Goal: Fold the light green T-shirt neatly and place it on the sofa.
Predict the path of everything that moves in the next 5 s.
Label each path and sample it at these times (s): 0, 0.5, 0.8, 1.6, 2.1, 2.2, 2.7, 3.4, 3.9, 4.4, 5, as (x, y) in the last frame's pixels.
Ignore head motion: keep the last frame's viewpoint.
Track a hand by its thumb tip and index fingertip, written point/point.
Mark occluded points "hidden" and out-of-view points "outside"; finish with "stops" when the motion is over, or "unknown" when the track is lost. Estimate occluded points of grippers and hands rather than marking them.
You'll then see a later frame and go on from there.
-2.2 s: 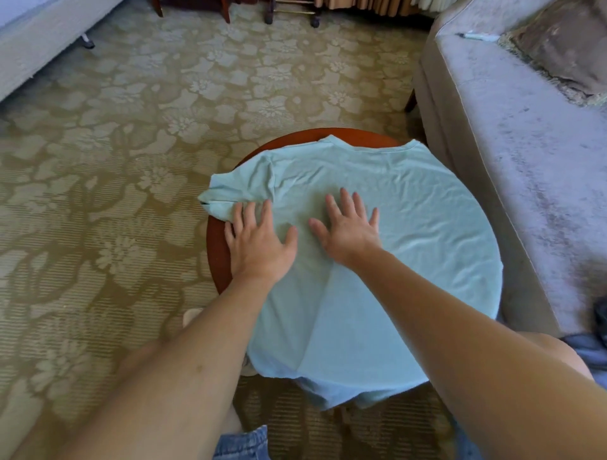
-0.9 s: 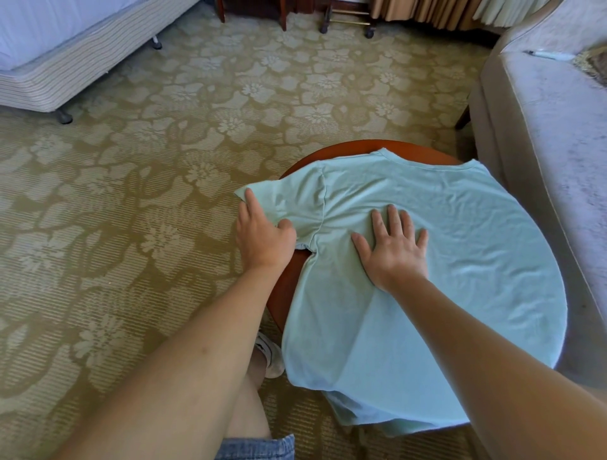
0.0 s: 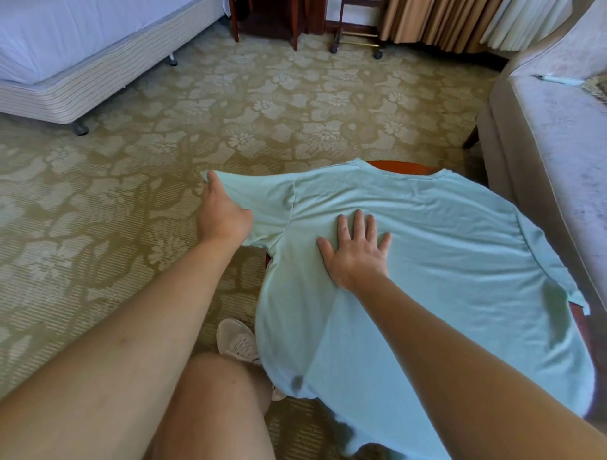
light green T-shirt: (413, 299) (413, 310) (410, 305) (400, 305) (400, 297) (399, 299) (397, 296) (400, 305) stops
left hand: (233, 209)/(201, 166) (363, 225)/(345, 162) (364, 252)/(336, 219) (379, 258)/(341, 224) (489, 288)/(459, 248) (489, 288)/(459, 248) (488, 287)/(461, 246) (386, 248)/(366, 215) (385, 241)/(353, 210) (389, 226)/(357, 198) (391, 218)/(360, 191)
right hand: (322, 237)/(344, 212) (400, 261)/(422, 234) (412, 272)/(432, 247) (446, 287)/(465, 260) (585, 310)/outside (583, 306)/outside (589, 294)/(593, 294) (478, 279)/(489, 254) (457, 266)/(475, 241) (460, 251)/(479, 230) (459, 242)/(477, 221)

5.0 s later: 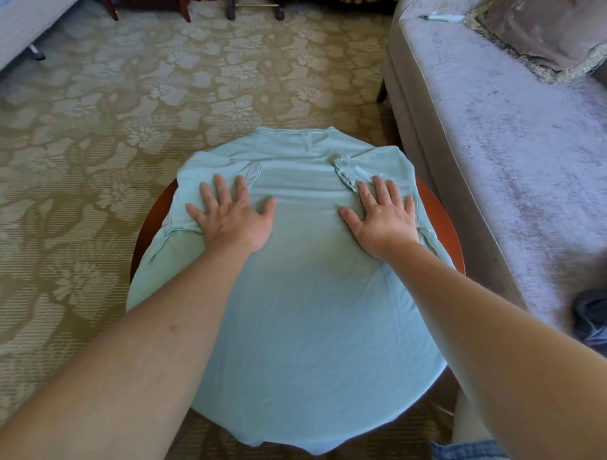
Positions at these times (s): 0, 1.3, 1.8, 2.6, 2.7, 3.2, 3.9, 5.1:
light green T-shirt: (303, 280) (308, 314) (309, 286) (303, 259) (304, 262) (304, 270) (307, 272) (317, 294)
left hand: (271, 197)/(237, 173) (147, 331)/(148, 272) (194, 221)/(137, 174) (186, 265)/(144, 229) (168, 285)/(141, 244) (162, 325)/(131, 282) (183, 327)/(201, 312) (208, 321)/(218, 269)
right hand: (342, 206)/(361, 180) (477, 321)/(485, 277) (425, 217)/(450, 187) (431, 243)/(447, 228) (439, 266)/(447, 248) (441, 308)/(458, 312) (439, 300)/(433, 299) (450, 305)/(443, 284)

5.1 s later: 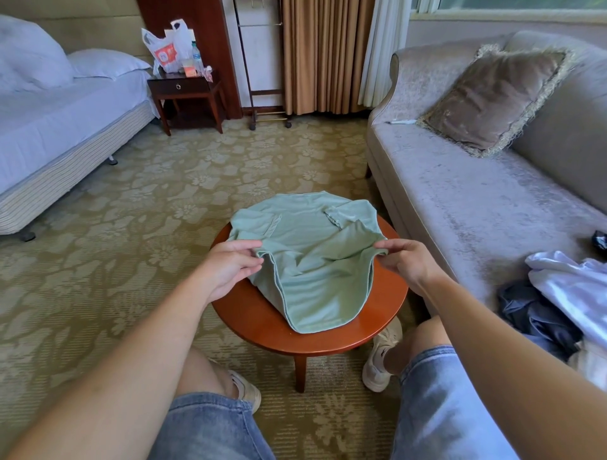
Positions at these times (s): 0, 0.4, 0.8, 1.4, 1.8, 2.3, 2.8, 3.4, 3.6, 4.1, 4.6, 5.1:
light green T-shirt: (311, 256) (310, 258) (304, 251) (310, 288) (316, 300) (317, 263) (310, 254) (313, 253) stops
left hand: (260, 265)/(264, 245) (270, 257)/(269, 253) (226, 232)/(229, 235) (189, 242)/(195, 250) (171, 248)/(179, 254) (188, 195)/(192, 194) (229, 189)/(227, 192) (274, 245)/(253, 233) (265, 253)/(242, 240) (257, 247)/(234, 235) (247, 250)/(230, 239) (239, 249)/(242, 238)
right hand: (382, 264)/(373, 249) (367, 250)/(365, 252) (368, 230)/(360, 233) (433, 219)/(420, 223) (474, 219)/(457, 225) (433, 186)/(424, 192) (389, 181)/(385, 185) (340, 243)/(354, 230) (345, 252)/(361, 238) stops

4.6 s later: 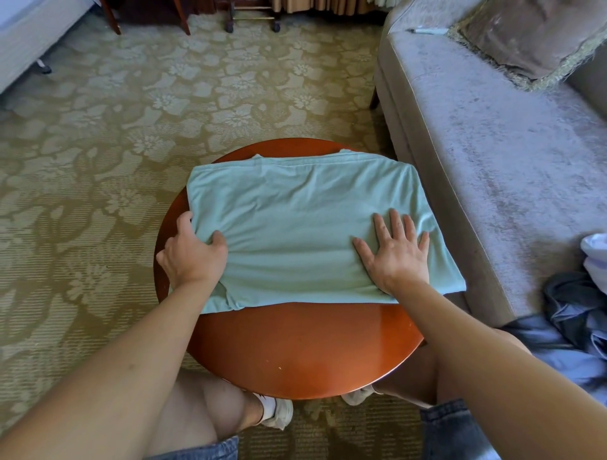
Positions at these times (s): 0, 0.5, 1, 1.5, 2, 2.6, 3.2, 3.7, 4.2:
light green T-shirt: (311, 230) (312, 232) (290, 233) (308, 237) (367, 248) (365, 240) (355, 238) (354, 246) (310, 253)
left hand: (216, 231)/(190, 212) (203, 229)/(209, 210) (181, 235)/(183, 210) (222, 226)/(220, 190) (404, 237)/(381, 193) (362, 269)/(329, 232) (340, 270)/(324, 227) (327, 273)/(306, 220) (267, 215)/(238, 177)
right hand: (357, 237)/(378, 212) (357, 237)/(378, 212) (335, 239)/(359, 215) (377, 226)/(383, 226) (437, 223)/(405, 243) (420, 238)/(414, 241) (386, 211)/(404, 175) (348, 229)/(363, 229) (338, 226)/(356, 215)

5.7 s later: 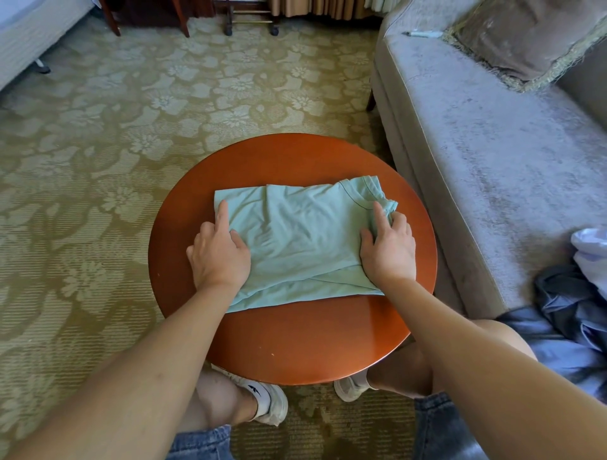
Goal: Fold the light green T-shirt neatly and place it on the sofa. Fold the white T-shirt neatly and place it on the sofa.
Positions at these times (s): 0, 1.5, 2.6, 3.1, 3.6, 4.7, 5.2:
light green T-shirt: (303, 244) (328, 229) outside outside outside stops
white T-shirt: (592, 258) (592, 258) (592, 258) (592, 258) (592, 258) outside outside
left hand: (229, 228)/(217, 196) (257, 196)/(227, 159) outside outside outside (552, 278)/(530, 252) (543, 238)/(523, 205)
right hand: (367, 228)/(379, 202) (438, 225)/(444, 186) outside unknown

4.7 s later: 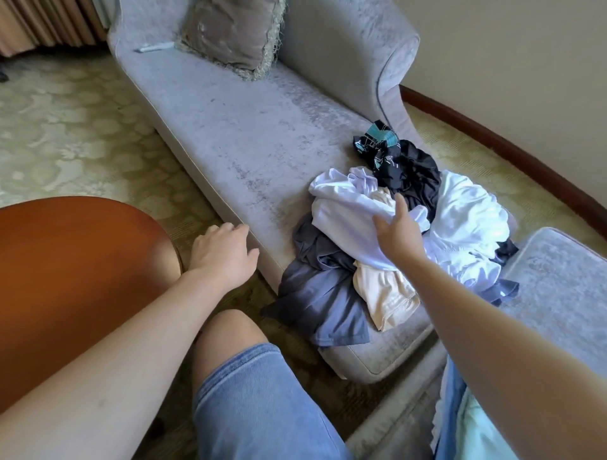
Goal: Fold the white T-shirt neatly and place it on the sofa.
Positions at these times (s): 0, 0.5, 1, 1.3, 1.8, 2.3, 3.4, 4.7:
white T-shirt: (379, 223) (362, 213) (229, 162) (0, 158) outside outside (92, 316) (42, 305)
left hand: (257, 244)/(244, 229) (158, 243)/(148, 216) outside outside unknown
right hand: (380, 215)/(399, 193) (321, 157)/(315, 161) unknown

